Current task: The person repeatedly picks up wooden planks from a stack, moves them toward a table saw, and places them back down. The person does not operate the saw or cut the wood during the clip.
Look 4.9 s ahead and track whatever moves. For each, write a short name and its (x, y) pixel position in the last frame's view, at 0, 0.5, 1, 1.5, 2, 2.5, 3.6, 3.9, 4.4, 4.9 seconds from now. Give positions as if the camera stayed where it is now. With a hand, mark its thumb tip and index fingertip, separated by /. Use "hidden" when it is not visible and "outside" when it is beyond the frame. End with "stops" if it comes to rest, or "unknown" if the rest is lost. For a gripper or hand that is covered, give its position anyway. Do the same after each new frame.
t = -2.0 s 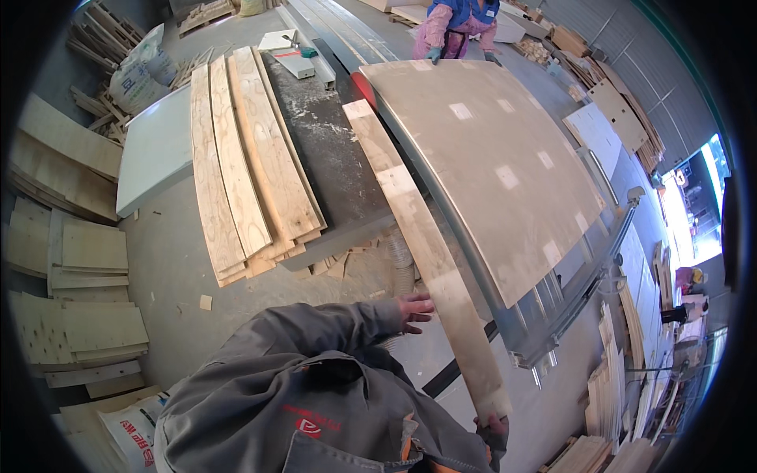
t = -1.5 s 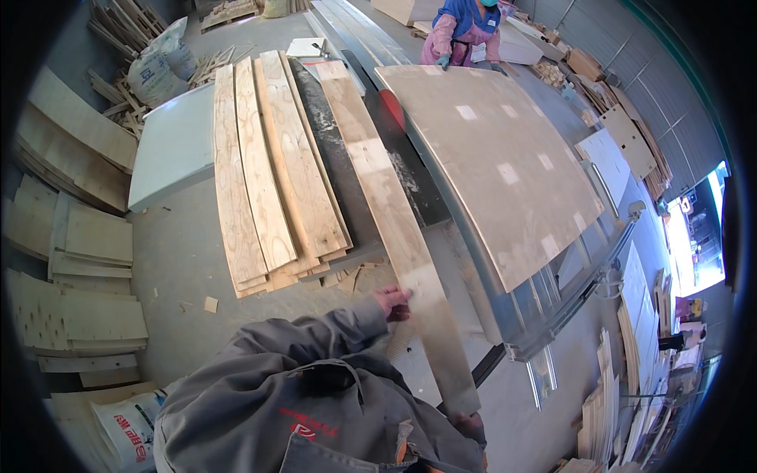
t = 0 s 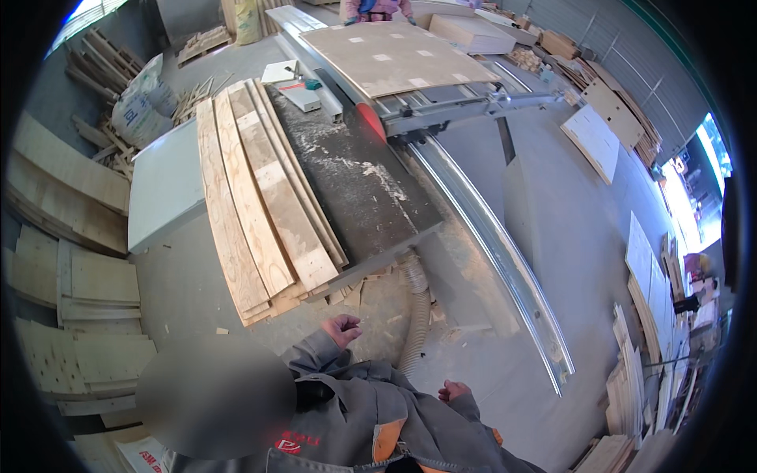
left hand: (359, 331)/(358, 321) (367, 342)/(362, 332) (312, 351)/(303, 352) (324, 348)/(315, 346) (319, 353)/(309, 349) (322, 356)/(312, 350) (324, 359)/(314, 352) (323, 360)/(314, 354) (323, 360)/(314, 354) (318, 361)/(308, 355)
right hand: (446, 381)/(443, 386) (440, 380)/(439, 381) (440, 377)/(440, 377) (439, 381)/(439, 381) (437, 382)/(437, 383) (437, 386)/(437, 386) (437, 387)/(438, 387) (437, 387)/(438, 387) (438, 386)/(438, 386) (444, 370)/(445, 370)

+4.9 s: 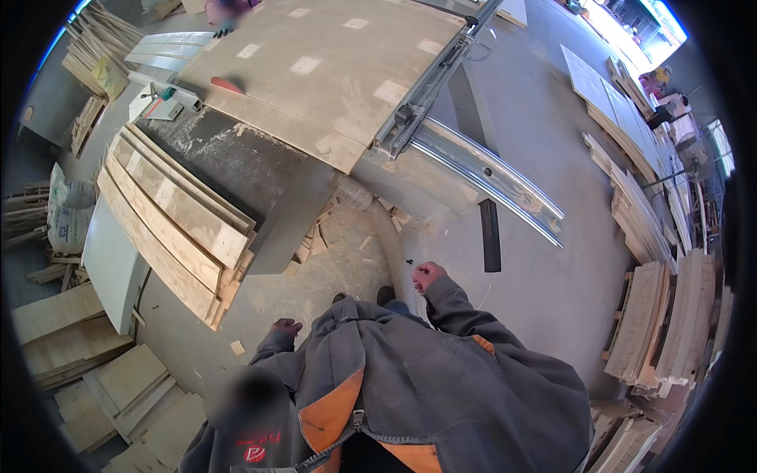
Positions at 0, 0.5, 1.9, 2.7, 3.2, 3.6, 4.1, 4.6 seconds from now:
long plain plywood strip: (267, 119) (267, 119) (371, 211) (197, 204) (154, 223) (149, 212) stops
left hand: (300, 325)/(292, 323) (300, 327)/(292, 326) (372, 237)/(375, 237) (202, 227)/(208, 219) (198, 303)/(199, 298) (202, 325)/(196, 326) (196, 308)/(195, 311) (205, 330)/(205, 338)
right hand: (414, 273)/(415, 271) (426, 205)/(422, 209) (519, 308)/(516, 301) (386, 282)/(381, 279) (214, 271)/(208, 265) (281, 278)/(280, 267) (446, 304)/(444, 307) (430, 309)/(435, 304)

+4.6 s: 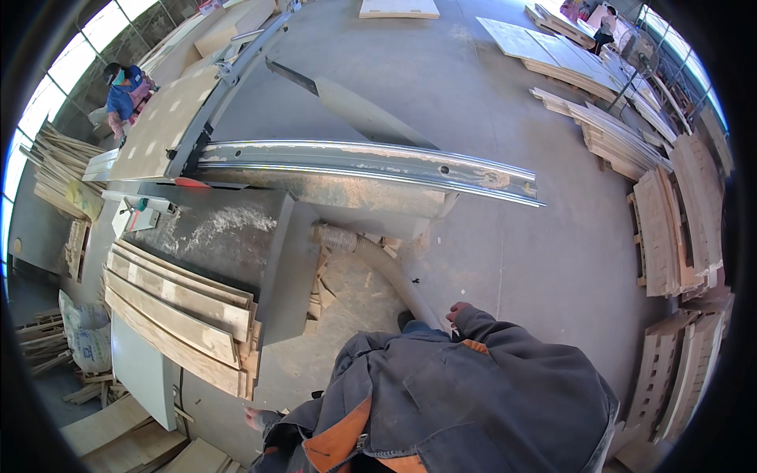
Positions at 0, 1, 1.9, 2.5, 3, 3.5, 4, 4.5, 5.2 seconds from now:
left hand: (244, 405)/(246, 413) (313, 379)/(310, 379) (310, 375)/(309, 379) (311, 374)/(308, 376) (314, 373)/(310, 375) (315, 373)/(311, 373) (316, 372)/(313, 373) (317, 371)/(313, 372) (318, 379)/(315, 379)
right hand: (447, 317)/(450, 311) (460, 336)/(460, 331) (449, 328)/(451, 325) (450, 328)/(453, 329) (450, 328)/(453, 331) (449, 327)/(453, 329) (450, 327)/(453, 328) (445, 320)/(449, 316) (415, 302)/(419, 296)

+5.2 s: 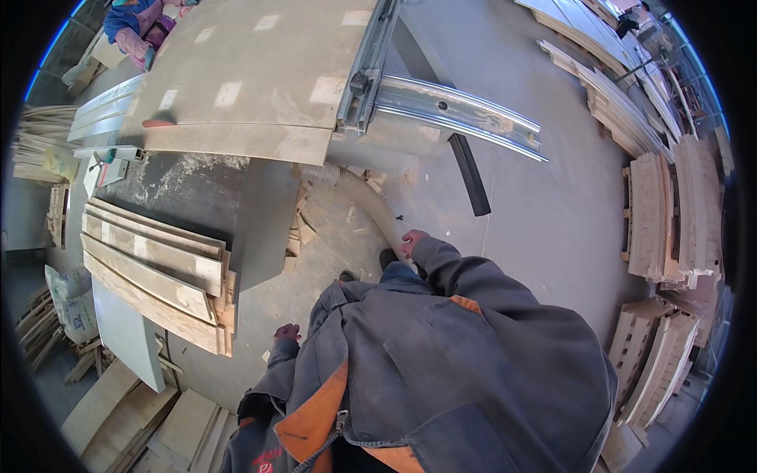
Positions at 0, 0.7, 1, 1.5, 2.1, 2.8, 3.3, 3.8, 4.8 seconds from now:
long smooth plywood strip: (216, 140) (216, 140) (216, 140) (216, 140) (278, 151) (282, 155) (217, 201) (124, 252) (137, 307)
left hand: (297, 325)/(294, 325) (294, 318)/(290, 318) (295, 321)/(292, 319) (293, 324)/(292, 324) (302, 283)/(297, 278) (328, 215)/(332, 211) (301, 197)/(303, 192) (128, 268)/(127, 272) (213, 351)/(207, 349)
right hand: (400, 247)/(404, 239) (406, 250)/(412, 242) (406, 249)/(412, 242) (425, 200)/(414, 201) (428, 188)/(426, 179) (563, 220)/(557, 217) (528, 246)/(522, 238) (306, 243)/(301, 238) (326, 245)/(330, 247)

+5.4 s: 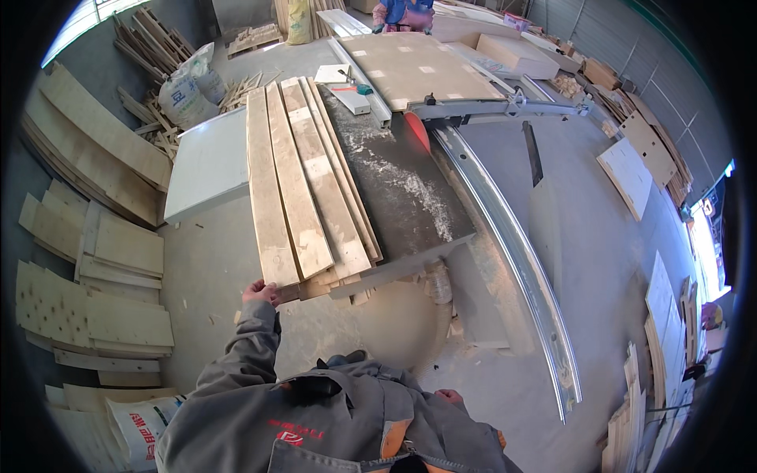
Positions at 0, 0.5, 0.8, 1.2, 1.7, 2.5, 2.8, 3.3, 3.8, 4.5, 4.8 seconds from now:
long plywood strip with pale edge marks: hidden hidden hidden (439, 152) (439, 152) (439, 152) (439, 152) (489, 238) (501, 269) (423, 239) (376, 189)
left hand: (272, 284)/(266, 281) (306, 297)/(301, 288) (375, 346)/(375, 334) (345, 342)/(339, 335) (322, 352)/(314, 346) (319, 356)/(313, 350) (320, 357)/(314, 351) (328, 359)/(322, 354) (357, 352)/(350, 344) (441, 313)/(445, 310) (382, 245)/(395, 241)
right hand: (438, 392)/(440, 391) (451, 395)/(451, 394) (448, 401)/(448, 401) (447, 411)/(446, 412) (449, 388)/(449, 389) (479, 333)/(475, 336) (490, 310)/(483, 312) (509, 336)/(512, 333) (533, 417)/(532, 415) (503, 405)/(502, 398) (468, 353)/(466, 342)

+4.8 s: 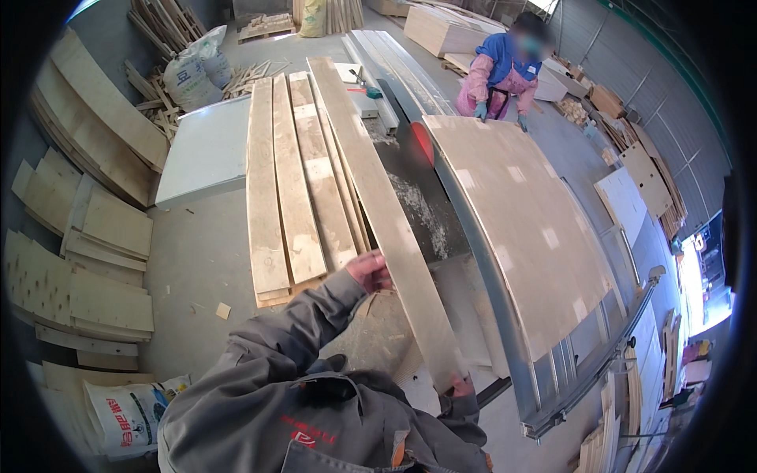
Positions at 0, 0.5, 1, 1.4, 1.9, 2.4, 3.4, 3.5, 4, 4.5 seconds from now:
long plywood strip with pale edge marks: (381, 201) (296, 172) (288, 178) (293, 174) stops
left hand: (380, 259)/(393, 256) (271, 235)/(277, 230) (273, 261)/(274, 257) (327, 282)/(326, 271) (400, 348)/(398, 336) (310, 341)/(302, 342) (325, 349)/(318, 342) (325, 350)/(317, 343) (325, 355)/(318, 347) (326, 356)/(319, 347)
right hand: (454, 374)/(453, 363) (328, 273)/(330, 265) (320, 301)/(327, 277) (415, 367)/(417, 362) (429, 404)/(433, 401) (436, 414)/(440, 412) (422, 427)/(423, 428) stops

